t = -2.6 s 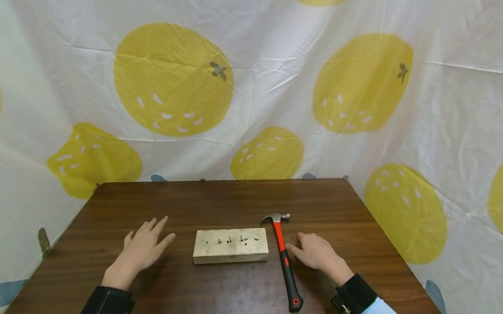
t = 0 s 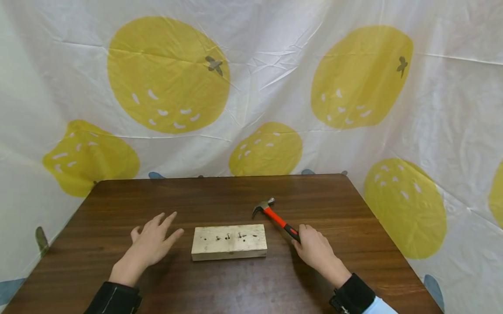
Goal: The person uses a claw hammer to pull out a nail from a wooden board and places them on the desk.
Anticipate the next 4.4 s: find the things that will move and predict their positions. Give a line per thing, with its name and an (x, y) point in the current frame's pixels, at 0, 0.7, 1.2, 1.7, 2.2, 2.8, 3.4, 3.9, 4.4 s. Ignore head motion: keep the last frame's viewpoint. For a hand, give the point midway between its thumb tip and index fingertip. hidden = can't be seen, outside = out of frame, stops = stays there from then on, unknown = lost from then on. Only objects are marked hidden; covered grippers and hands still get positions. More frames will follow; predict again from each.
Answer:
red and black claw hammer: (285, 226) (284, 223) (280, 221) (271, 221) (262, 226) (248, 233) (246, 236) (242, 241) (241, 241)
left hand: (183, 216) (185, 215) (187, 215) (191, 213) (201, 215) (211, 218) (215, 221) (216, 226) (214, 227)
right hand: (290, 235) (289, 232) (285, 229) (276, 229) (269, 233) (259, 239) (256, 241) (252, 245) (252, 242)

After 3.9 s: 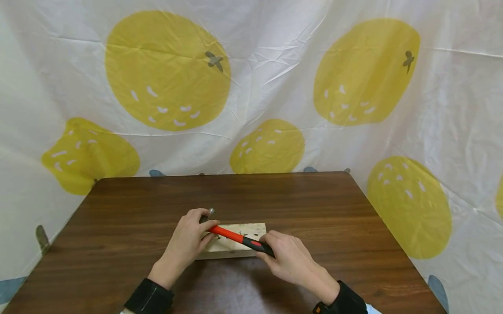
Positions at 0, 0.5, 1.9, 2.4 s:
red and black claw hammer: (243, 240) (242, 240) (234, 221) (228, 212)
right hand: (253, 245) (253, 241) (270, 208) (265, 216)

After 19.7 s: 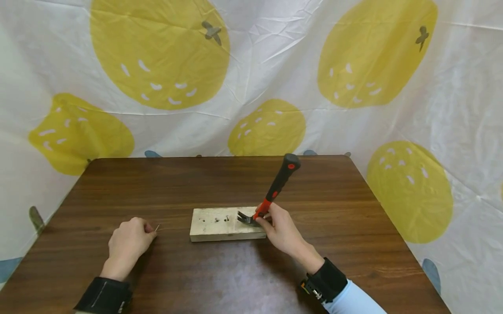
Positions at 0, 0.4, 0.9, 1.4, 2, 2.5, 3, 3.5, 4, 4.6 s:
red and black claw hammer: (270, 198) (269, 198) (268, 196) (267, 196) (263, 196) (261, 196) (259, 195) (255, 195) (247, 194) (238, 194)
small metal nail: (157, 228) (154, 230) (151, 231) (148, 232) (148, 232) (147, 234) stops
left hand: (158, 228) (155, 229) (153, 230) (150, 232) (152, 231) (171, 222) (188, 217) (197, 218) stops
right hand: (252, 211) (252, 211) (252, 210) (252, 211) (251, 212) (250, 212) (249, 213) (248, 212) (245, 211) (241, 209)

